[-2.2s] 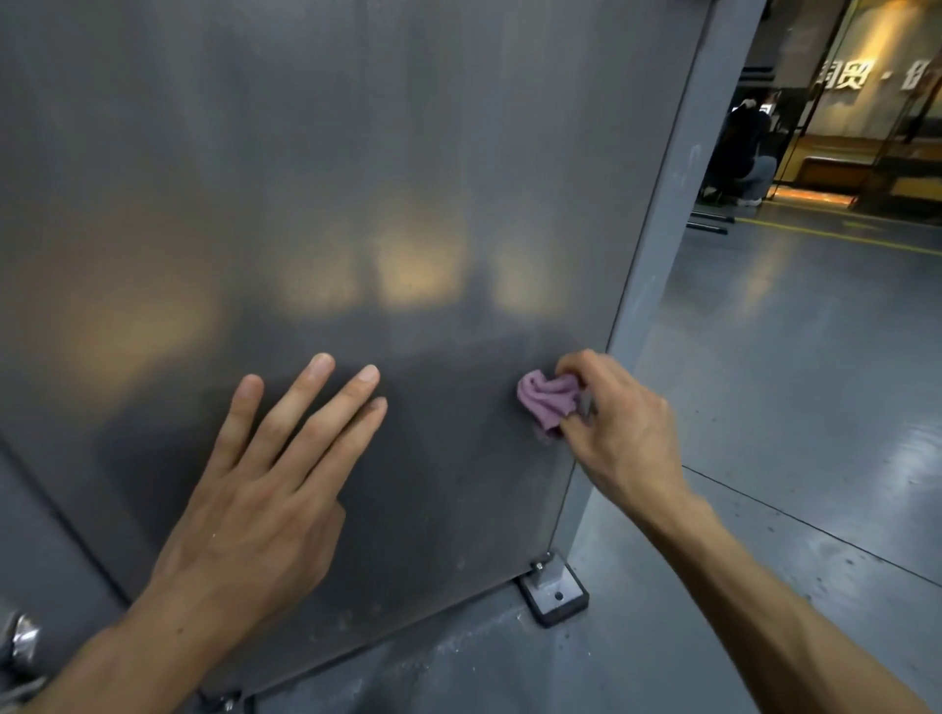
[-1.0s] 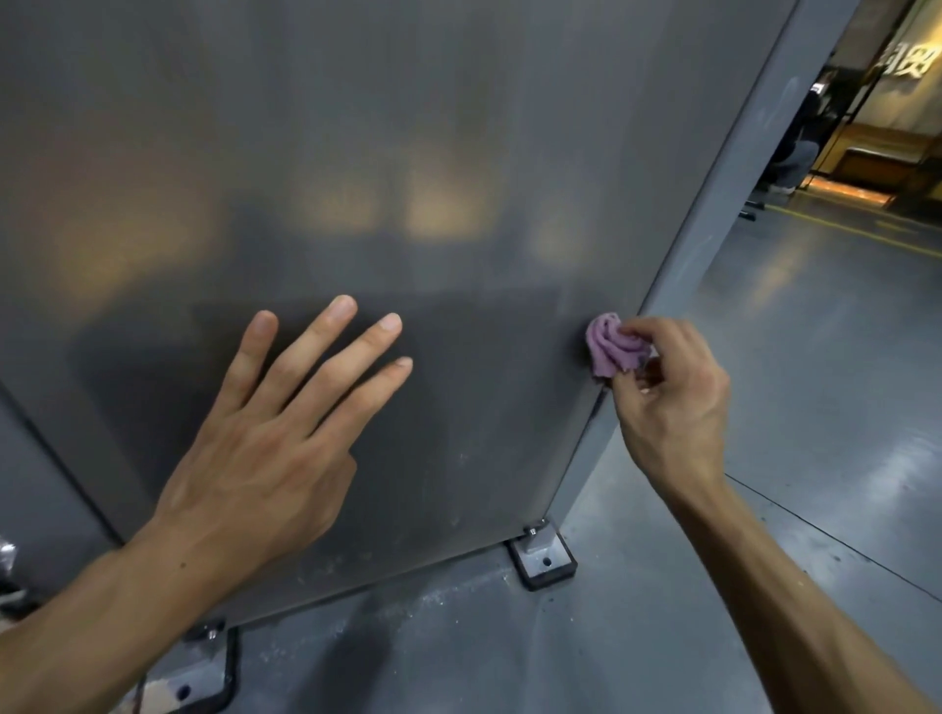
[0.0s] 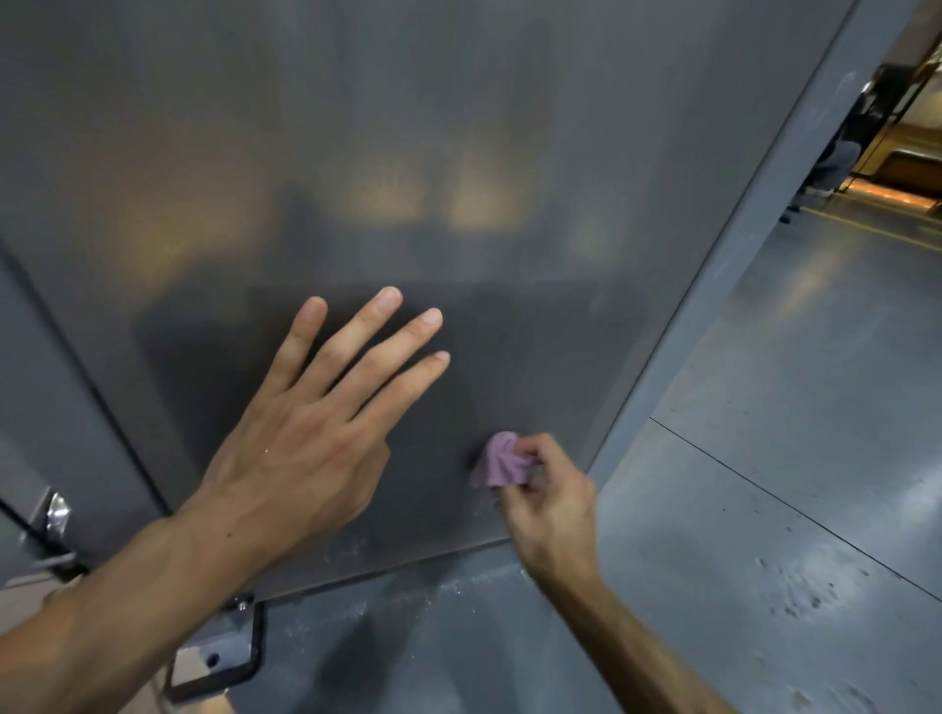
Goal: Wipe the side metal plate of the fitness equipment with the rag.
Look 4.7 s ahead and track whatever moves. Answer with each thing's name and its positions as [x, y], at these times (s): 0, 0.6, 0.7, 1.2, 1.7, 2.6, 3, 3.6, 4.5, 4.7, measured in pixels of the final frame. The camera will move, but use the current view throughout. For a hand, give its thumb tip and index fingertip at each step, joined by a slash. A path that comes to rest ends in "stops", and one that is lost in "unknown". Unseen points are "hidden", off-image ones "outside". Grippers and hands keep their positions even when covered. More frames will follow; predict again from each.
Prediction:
purple rag: [502, 462] [612, 449] [612, 450] [578, 449] [611, 435] [427, 462] [544, 450] [272, 496] [286, 476] [182, 499]
left hand: [347, 414]/[428, 335] [350, 410]/[429, 336] [347, 410]/[429, 337] [308, 423]/[398, 348] [308, 426]/[395, 350] [261, 435]/[352, 372] [136, 474]/[222, 413] [109, 545]/[161, 445] [101, 551]/[132, 454] [84, 557]/[119, 452]
right hand: [500, 478]/[505, 463] [618, 455]/[626, 445] [622, 457]/[625, 447] [579, 450]/[591, 458] [608, 437]/[623, 452] [425, 478]/[448, 482] [546, 450]/[563, 467] [299, 503]/[306, 502] [306, 488]/[306, 490] [213, 508]/[200, 505]

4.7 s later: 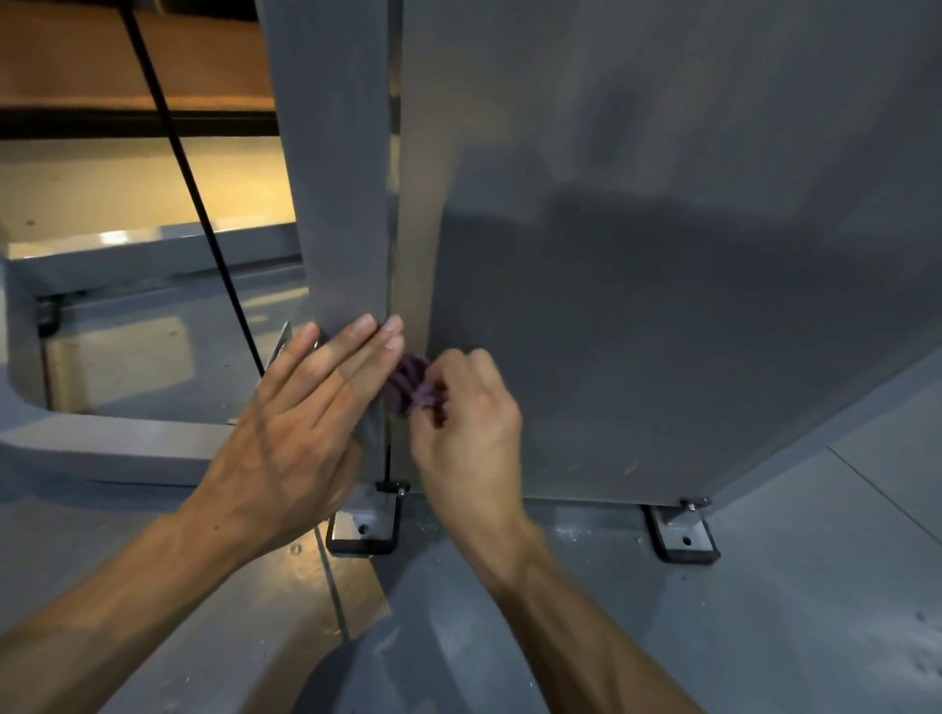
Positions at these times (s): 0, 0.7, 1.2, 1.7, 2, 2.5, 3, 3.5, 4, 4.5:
purple rag: [414, 386] [488, 382] [493, 411] [506, 414] [475, 330] [484, 354] [476, 371] [476, 380] [545, 400] [697, 373]
left hand: [337, 414]/[384, 329] [345, 423]/[393, 333] [344, 420]/[390, 334] [349, 419]/[391, 335] [354, 423]/[394, 337] [357, 424]/[396, 338] [357, 426]/[400, 341] [360, 428]/[402, 348] [351, 436]/[397, 359] [380, 451]/[419, 370]
right hand: [433, 401]/[432, 394] [508, 392]/[516, 390] [505, 423]/[520, 425] [513, 432]/[530, 421] [491, 347]/[513, 344] [489, 371]/[515, 365] [493, 385]/[508, 372] [492, 389]/[509, 382] [541, 414]/[574, 404] [690, 374]/[718, 388]

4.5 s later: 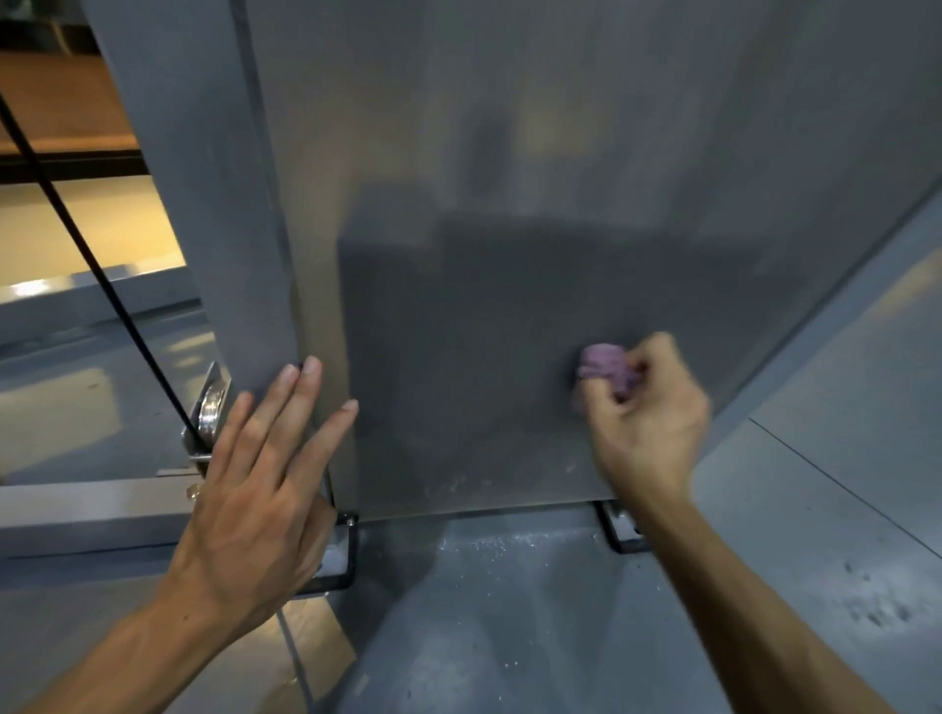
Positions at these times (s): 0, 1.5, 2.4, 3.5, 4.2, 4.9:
purple rag: [605, 371] [803, 323] [702, 417] [613, 434] [544, 439] [540, 474]
left hand: [308, 483]/[342, 397] [517, 425]/[576, 374] [427, 460]/[486, 412] [313, 479]/[352, 432] [323, 483]/[361, 435] [342, 491]/[379, 439]
right hand: [600, 372]/[624, 382] [807, 318]/[827, 333] [702, 422]/[724, 435] [612, 437]/[630, 447] [554, 446]/[558, 455] [554, 461]/[541, 485]

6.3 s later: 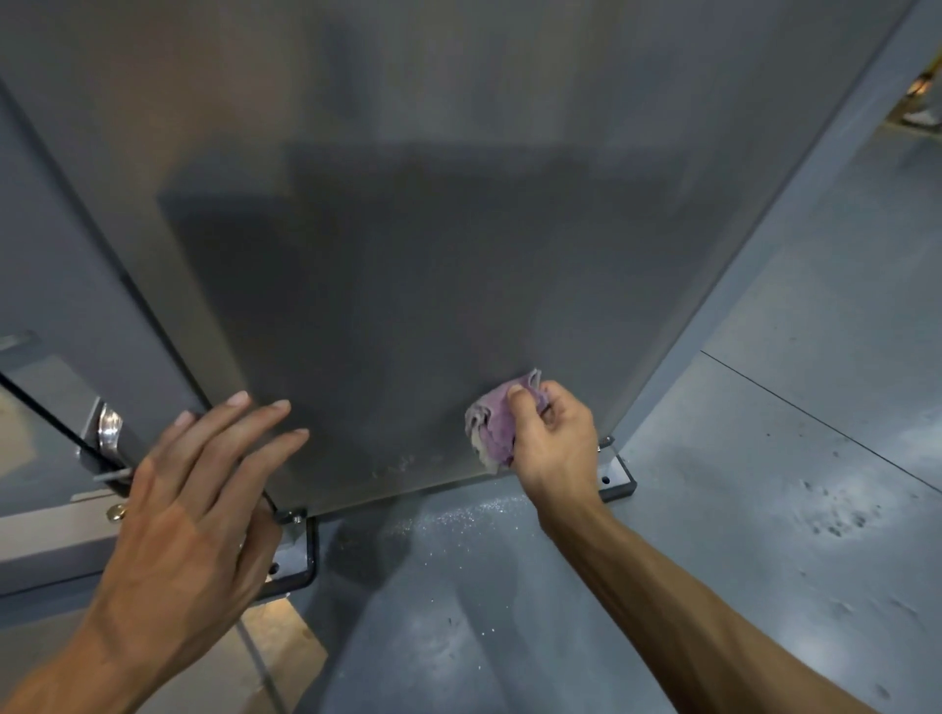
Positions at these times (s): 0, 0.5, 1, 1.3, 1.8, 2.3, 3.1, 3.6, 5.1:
purple rag: [500, 421] [530, 353] [523, 362] [589, 418] [516, 376] [282, 427] [236, 482] [288, 499] [246, 519]
left hand: [252, 493]/[293, 431] [253, 500]/[295, 432] [247, 505]/[292, 433] [238, 513]/[287, 437] [204, 501]/[245, 422] [185, 505]/[199, 481] [161, 517]/[167, 491] [175, 518]/[188, 487] [259, 498]/[236, 550]
right hand: [520, 388]/[526, 425] [554, 318]/[560, 364] [544, 325]/[560, 372] [606, 393]/[606, 418] [507, 369]/[528, 384] [281, 445]/[285, 443] [253, 501]/[242, 476] [299, 509]/[293, 494] [470, 462]/[458, 481]

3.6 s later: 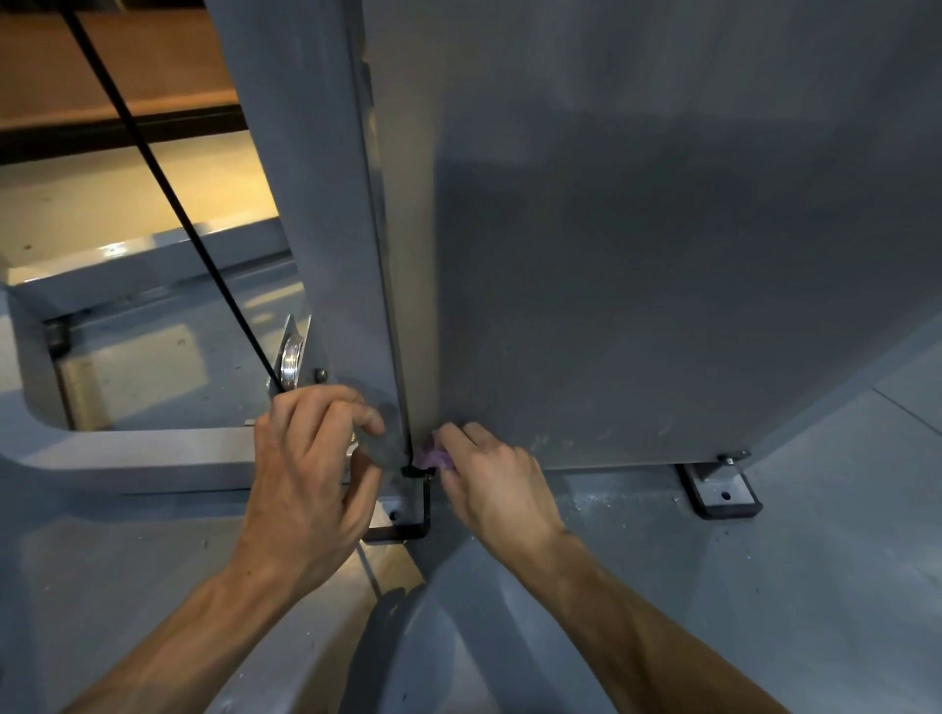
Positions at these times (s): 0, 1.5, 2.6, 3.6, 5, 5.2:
purple rag: [437, 456] [413, 468] [608, 434] [641, 428] [758, 450] [782, 471]
left hand: [364, 456]/[373, 431] [423, 452]/[405, 494] [610, 421]/[616, 442] [640, 414]/[637, 442] [767, 450]/[766, 474] [780, 472]/[780, 503]
right hand: [444, 468]/[443, 453] [617, 453]/[602, 470] [777, 433]/[761, 444] [756, 461]/[744, 473] [791, 471]/[738, 478] [779, 472]/[769, 478]

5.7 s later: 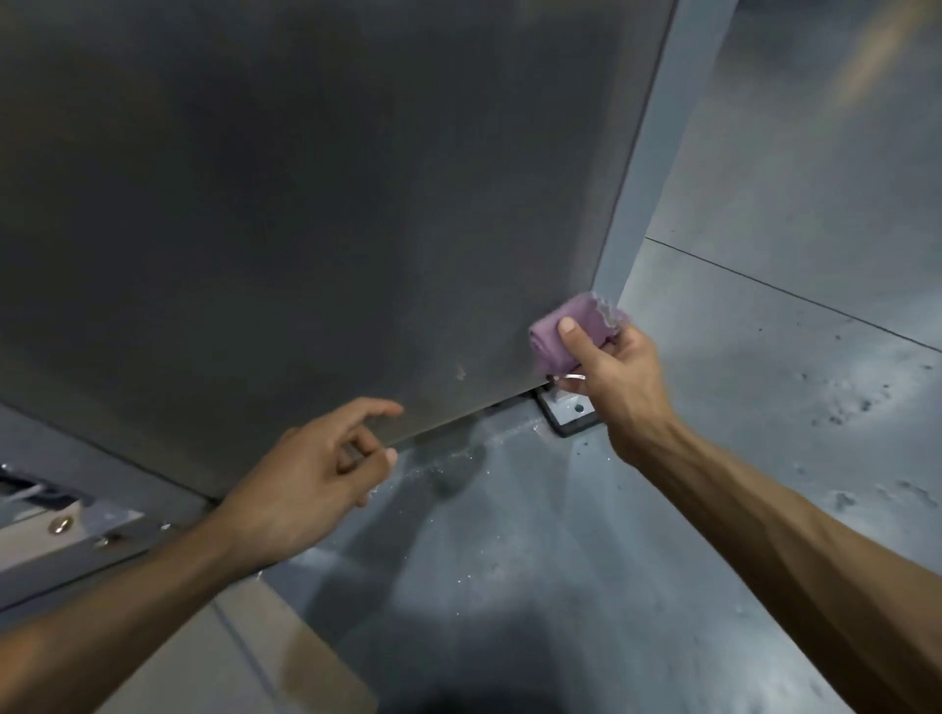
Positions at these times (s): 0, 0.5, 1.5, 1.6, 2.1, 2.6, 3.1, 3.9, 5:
purple rag: [573, 331] [557, 407] [559, 386] [568, 375] [537, 406] [546, 380] [551, 387] [562, 392] [578, 377]
left hand: [394, 452]/[409, 414] [382, 458]/[397, 422] [348, 470]/[367, 426] [349, 471]/[367, 428] [348, 473]/[370, 430] [329, 479]/[352, 436] [333, 486]/[353, 438] [329, 484]/[352, 439] [339, 472]/[341, 400]
right hand: [563, 322]/[567, 320] [562, 400]/[555, 410] [569, 391]/[557, 389] [578, 376]/[574, 379] [542, 377]/[540, 407] [532, 385]/[533, 400] [557, 379]/[558, 378] [558, 407]/[559, 387] [586, 360]/[588, 375]

